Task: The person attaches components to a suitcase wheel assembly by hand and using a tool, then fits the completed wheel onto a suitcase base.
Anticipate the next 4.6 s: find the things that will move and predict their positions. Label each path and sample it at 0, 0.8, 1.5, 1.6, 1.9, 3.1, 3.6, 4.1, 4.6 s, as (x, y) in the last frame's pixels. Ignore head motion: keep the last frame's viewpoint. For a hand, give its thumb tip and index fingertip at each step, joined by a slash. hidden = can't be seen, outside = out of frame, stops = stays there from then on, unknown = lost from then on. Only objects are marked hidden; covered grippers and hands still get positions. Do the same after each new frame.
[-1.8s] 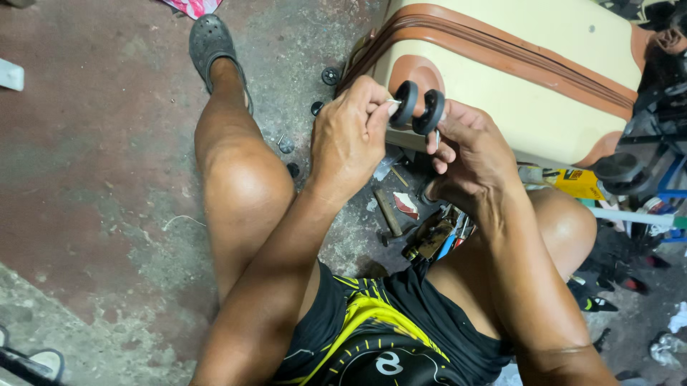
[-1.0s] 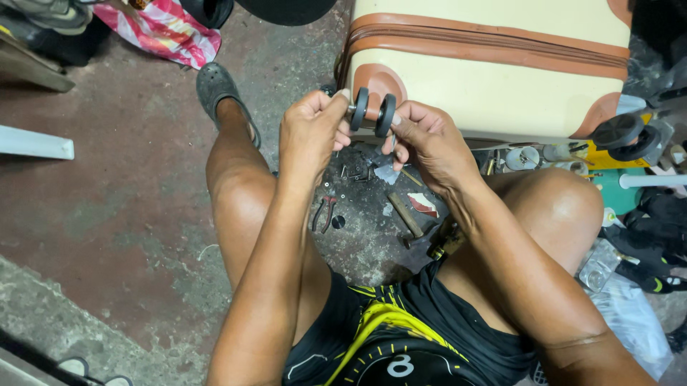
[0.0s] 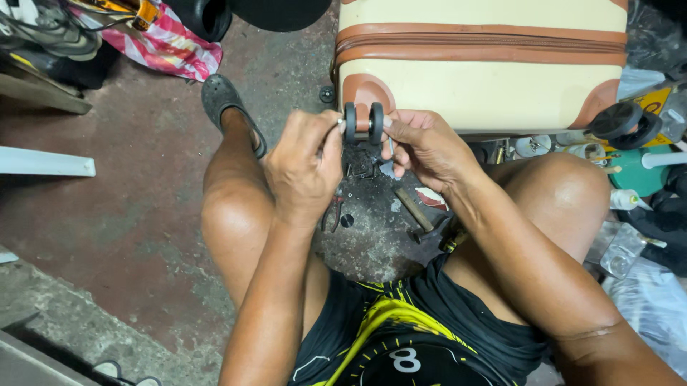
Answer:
silver L-shaped hex key: (340, 122) (339, 130) (326, 115) (326, 119) (330, 126) (328, 127) (332, 127) (321, 126) (318, 124)
left hand: (335, 125)/(334, 118) (331, 132)/(332, 126) (327, 121)/(323, 97) (324, 123)/(325, 103) (315, 118)/(318, 106) (322, 107)/(320, 99) (323, 103)/(322, 93) (318, 107)/(312, 101) (312, 109)/(311, 99)

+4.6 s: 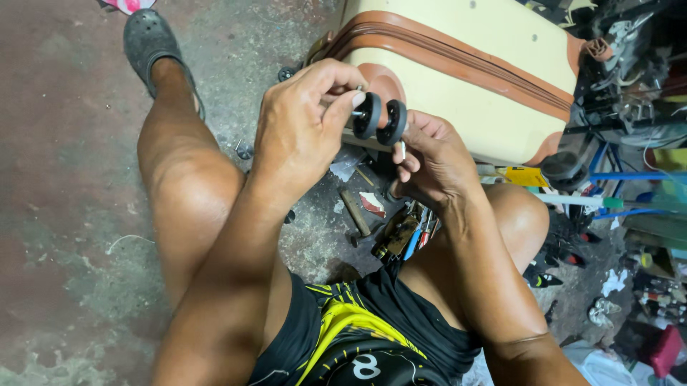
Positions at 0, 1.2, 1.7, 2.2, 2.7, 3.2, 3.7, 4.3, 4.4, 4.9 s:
black double caster wheel: (379, 119) (376, 122) (377, 117) (375, 117) (375, 117) (373, 119) (371, 115) (371, 117) (373, 117) (365, 121)
silver L-shaped hex key: (357, 110) (358, 107) (349, 119) (321, 119) (348, 124) (350, 118) (347, 105) (343, 113) (342, 114) (338, 120)
silver L-shaped hex key: (403, 149) (400, 149) (400, 148) (398, 147) (398, 146) (396, 149) (392, 147) (384, 147) (390, 148) (383, 148)
left hand: (354, 92)/(359, 80) (356, 107)/(354, 95) (350, 102)/(348, 99) (308, 125)/(307, 116) (346, 133)/(349, 123) (341, 117)/(343, 112) (345, 106)/(342, 111) (348, 110)/(344, 112) (351, 110)/(344, 112) (340, 131)/(341, 111)
right hand: (402, 124)/(397, 136) (399, 120)/(394, 132) (398, 121)/(395, 132) (397, 120)/(394, 131) (399, 117)/(391, 128) (398, 119)/(390, 130) (393, 121)/(387, 131) (393, 121)/(386, 135) (393, 119)/(386, 132) (389, 119)/(378, 137)

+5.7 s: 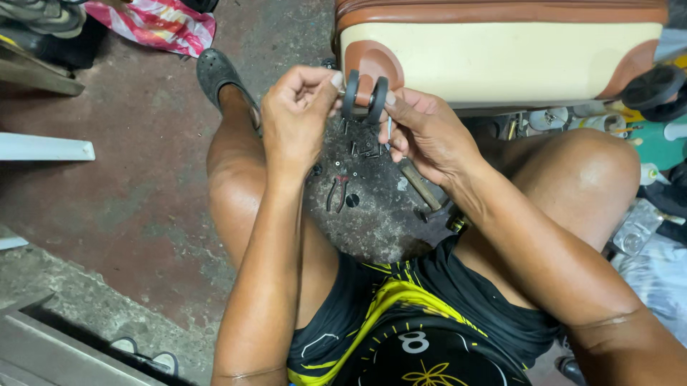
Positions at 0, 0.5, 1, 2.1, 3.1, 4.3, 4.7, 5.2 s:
black double caster wheel: (364, 96) (360, 101) (362, 103) (357, 94) (358, 97) (349, 91) stops
silver L-shaped hex key: (339, 89) (335, 101) (330, 113) (331, 101) (322, 79) (309, 70) (310, 61) (313, 66)
silver L-shaped hex key: (389, 128) (394, 125) (395, 126) (388, 104) (387, 120) (382, 115) (392, 107) (404, 98)
left hand: (337, 75)/(337, 73) (327, 97)/(329, 73) (336, 133)/(324, 108) (331, 116)/(328, 99) (320, 83)/(333, 87) (305, 69)/(323, 80) (311, 64)/(318, 82) (315, 66)/(323, 83)
right hand: (389, 95)/(383, 112) (394, 98)/(388, 108) (392, 96)/(387, 115) (389, 112)/(384, 47) (386, 126)/(376, 76) (386, 122)/(376, 66) (389, 113)/(374, 71) (404, 103)/(408, 62)

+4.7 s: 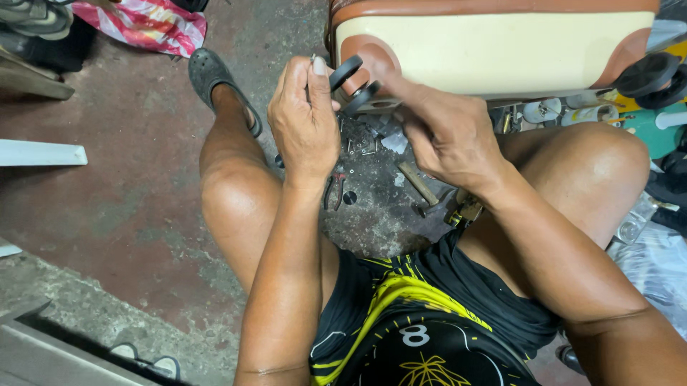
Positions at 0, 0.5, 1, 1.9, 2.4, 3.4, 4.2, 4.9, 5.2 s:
black double caster wheel: (352, 86) (356, 85) (365, 87) (369, 87) (374, 83) (367, 93) (369, 89) (372, 85) (368, 93)
silver L-shaped hex key: (315, 60) (317, 65) (332, 73) (342, 86) (346, 91) (331, 103) (345, 89) (347, 84) (343, 90)
silver L-shaped hex key: (400, 105) (412, 95) (395, 89) (393, 92) (405, 87) hidden (399, 114) (401, 113) (395, 109)
left hand: (316, 64)/(323, 81) (320, 65)/(328, 82) (334, 83)/(335, 68) (343, 91)/(342, 89) (346, 99)/(351, 99) (335, 107)/(324, 102) (340, 78)/(343, 83) (339, 70)/(335, 79) (343, 75)/(334, 51)
right hand: (397, 111)/(383, 69) (412, 99)/(416, 56) (398, 95)/(397, 87) (397, 91)/(396, 88) (401, 82)/(401, 79) (399, 87)/(400, 88) (394, 85)/(392, 97) (391, 84)/(391, 91) (389, 89)/(390, 95)

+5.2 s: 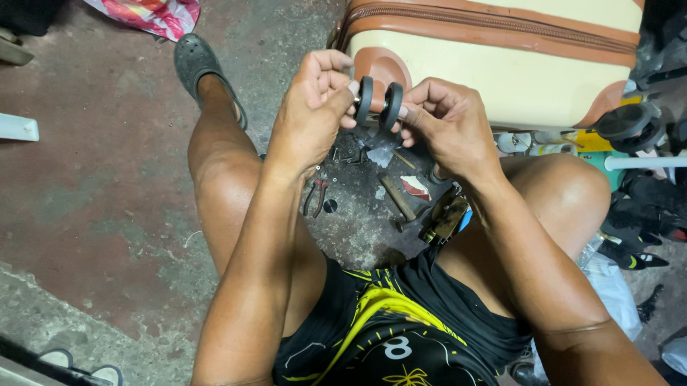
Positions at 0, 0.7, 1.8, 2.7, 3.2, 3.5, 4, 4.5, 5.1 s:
black double caster wheel: (378, 104) (376, 106) (385, 94) (383, 101) (384, 103) (385, 104) (388, 105) (394, 99) (386, 107)
silver L-shaped hex key: (355, 99) (357, 75) (361, 100) (358, 104) (361, 110) (362, 109) (367, 109) (368, 104) (360, 113)
silver L-shaped hex key: (401, 123) (402, 132) (409, 99) (407, 114) (410, 122) (412, 126) (415, 127) (419, 125) hidden
left hand: (357, 84)/(351, 60) (353, 91)/(354, 88) (362, 108)/(361, 123) (360, 104)/(355, 119) (366, 113)/(371, 110) (365, 113)/(363, 114) (370, 114)/(365, 116) (369, 110)/(371, 115) (349, 116)/(358, 129)
right hand: (399, 104)/(398, 109) (404, 106)/(396, 109) (411, 94)/(411, 94) (406, 103)/(399, 113) (409, 101)/(401, 112) (407, 105)/(401, 122) (409, 103)/(410, 127) (416, 104)/(407, 120) (410, 113)/(408, 109)

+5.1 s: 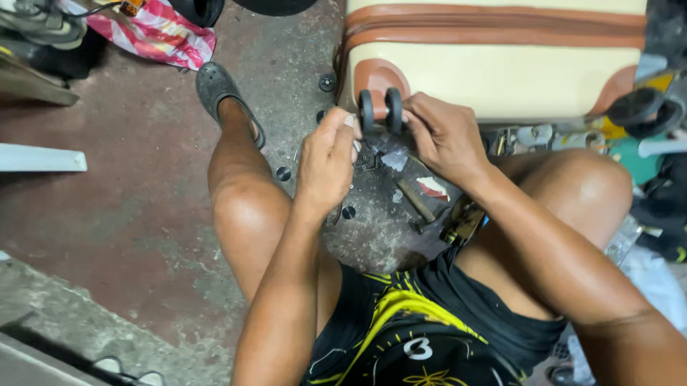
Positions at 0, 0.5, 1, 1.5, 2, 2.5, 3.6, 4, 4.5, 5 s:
black double caster wheel: (380, 110) (383, 102) (382, 111) (381, 108) (381, 109) (377, 106) (378, 105) (396, 111) (389, 100) (381, 105)
silver L-shaped hex key: (355, 118) (355, 110) (351, 113) (349, 111) (351, 110) hidden (350, 107) (369, 115) (364, 128) hidden
silver L-shaped hex key: hidden hidden (407, 137) (405, 135) (403, 134) (402, 132) hidden hidden (419, 121) (417, 124)
left hand: (345, 122)/(355, 133) (349, 114)/(349, 118) (342, 110)/(348, 120) (339, 107)/(345, 120) (341, 103)/(351, 126) (344, 106)/(348, 122) (349, 110)/(345, 114) (367, 127)/(361, 127) (364, 105)/(370, 128) (358, 110)/(361, 129)
right hand: (403, 114)/(401, 110) (410, 104)/(406, 108) (410, 111)/(408, 129) (411, 108)/(413, 115) (404, 113)/(406, 125) (402, 106)/(398, 123) (401, 105)/(399, 118) (422, 106)/(417, 122) (414, 99)/(409, 123) (404, 99)/(402, 124)

